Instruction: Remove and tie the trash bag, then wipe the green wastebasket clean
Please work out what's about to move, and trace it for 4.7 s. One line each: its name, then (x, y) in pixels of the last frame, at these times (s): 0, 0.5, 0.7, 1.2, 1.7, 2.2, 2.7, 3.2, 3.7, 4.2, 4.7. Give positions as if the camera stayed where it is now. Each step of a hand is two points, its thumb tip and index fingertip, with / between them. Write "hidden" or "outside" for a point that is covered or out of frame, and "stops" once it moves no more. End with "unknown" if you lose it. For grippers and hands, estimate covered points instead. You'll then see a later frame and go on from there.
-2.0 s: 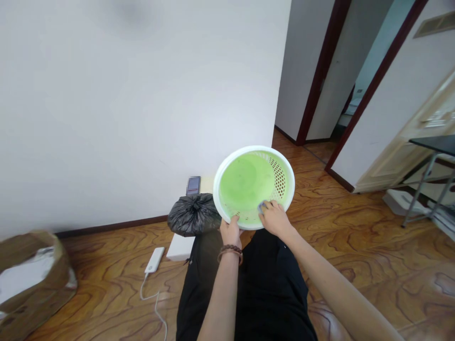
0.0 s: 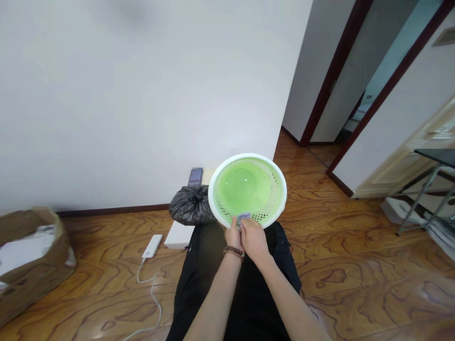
small lavender cloth: (242, 220) (253, 215) (248, 217) (258, 212) (267, 211) (262, 212) (250, 215) (249, 214) (253, 215) (250, 215) (243, 215)
right hand: (243, 226)/(239, 223) (256, 227)/(250, 219) (251, 233)/(243, 221) (260, 228)/(253, 220) (267, 220)/(262, 222) (262, 222)/(259, 221) (255, 232)/(246, 222) (252, 230)/(245, 221) (254, 231)/(249, 222) (255, 226)/(247, 221) (245, 229)/(239, 222)

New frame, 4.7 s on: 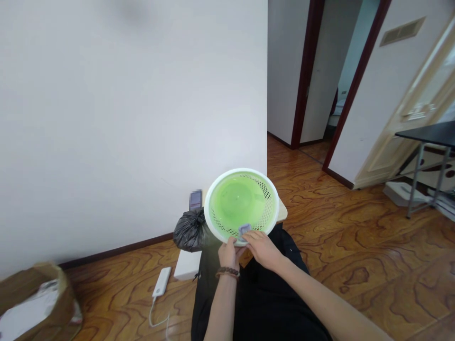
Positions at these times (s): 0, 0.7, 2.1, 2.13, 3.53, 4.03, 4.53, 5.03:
small lavender cloth: (245, 230) (251, 222) (254, 223) (253, 224) (254, 230) (251, 234) (252, 229) (256, 227)
right hand: (250, 244)/(242, 238) (256, 229)/(251, 227) (251, 223)/(255, 224) (252, 223)/(256, 224) (250, 243)/(250, 236) (253, 239)/(253, 240) (255, 237)/(253, 235) (261, 234)/(259, 234)

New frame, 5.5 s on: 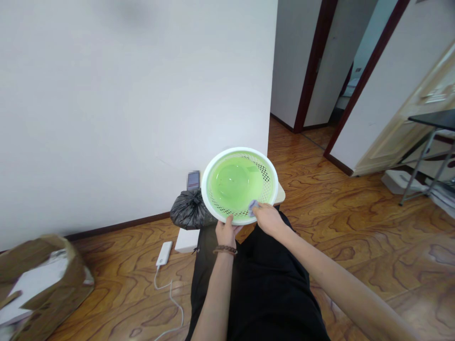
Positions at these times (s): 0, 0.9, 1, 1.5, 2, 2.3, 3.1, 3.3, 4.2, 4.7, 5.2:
small lavender cloth: (253, 207) (256, 204) (246, 211) (248, 210) (245, 212) (260, 201) (242, 213) (255, 204) (245, 214) stops
right hand: (256, 213)/(253, 214) (259, 212)/(256, 213) (253, 217)/(249, 217) (254, 220)/(249, 216) (246, 225)/(245, 218) (262, 209)/(262, 209) (249, 221)/(245, 217) (260, 213)/(255, 210) (252, 222)/(249, 221) stops

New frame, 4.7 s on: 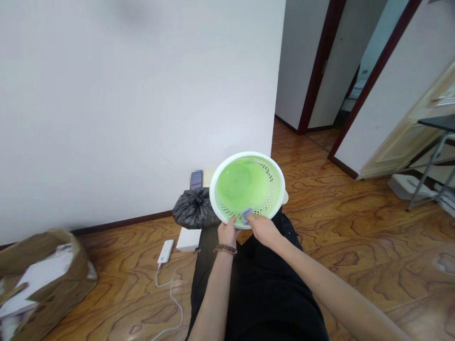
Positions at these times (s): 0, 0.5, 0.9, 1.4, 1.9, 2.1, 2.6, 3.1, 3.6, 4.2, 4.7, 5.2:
small lavender cloth: (246, 215) (246, 214) (246, 213) (253, 208) (252, 214) (251, 216) (252, 201) (249, 208) (244, 214) (252, 218) (252, 219) (254, 215)
right hand: (254, 222)/(250, 221) (255, 223)/(249, 222) (256, 223)/(249, 219) (263, 212)/(258, 211) unknown

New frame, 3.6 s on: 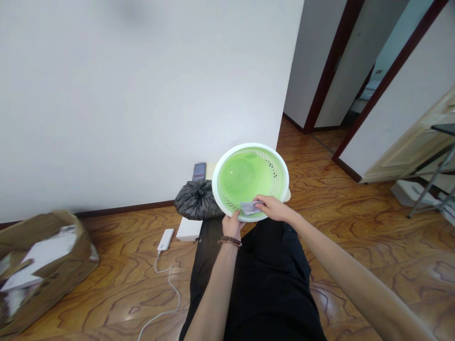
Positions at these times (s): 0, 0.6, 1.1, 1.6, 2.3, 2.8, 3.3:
green wastebasket with white rim: (250, 182) (254, 183) (257, 185) (256, 185) (259, 187) (254, 182) hidden
small lavender cloth: (249, 207) (256, 212) (255, 213) (258, 209) (256, 217) (246, 217) (253, 211)
right hand: (258, 205)/(253, 205) (257, 206)/(259, 214) (253, 206)/(254, 208) (257, 202)/(259, 200) (260, 222)/(258, 223) (254, 222)/(248, 214) (262, 218)/(255, 213)

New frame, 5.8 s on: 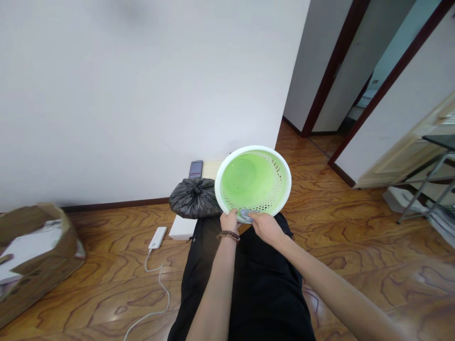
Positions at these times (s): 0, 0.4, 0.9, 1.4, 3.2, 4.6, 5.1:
small lavender cloth: (246, 215) (266, 203) (264, 206) (261, 207) (249, 216) (253, 210) (249, 211)
left hand: (239, 211)/(237, 206) (237, 204)/(234, 202) stops
right hand: (255, 220)/(248, 217) (270, 210)/(265, 208) (269, 213)/(264, 207) (268, 214)/(263, 208) (251, 214)/(252, 213) (261, 216)/(255, 212) (255, 216)/(251, 209)

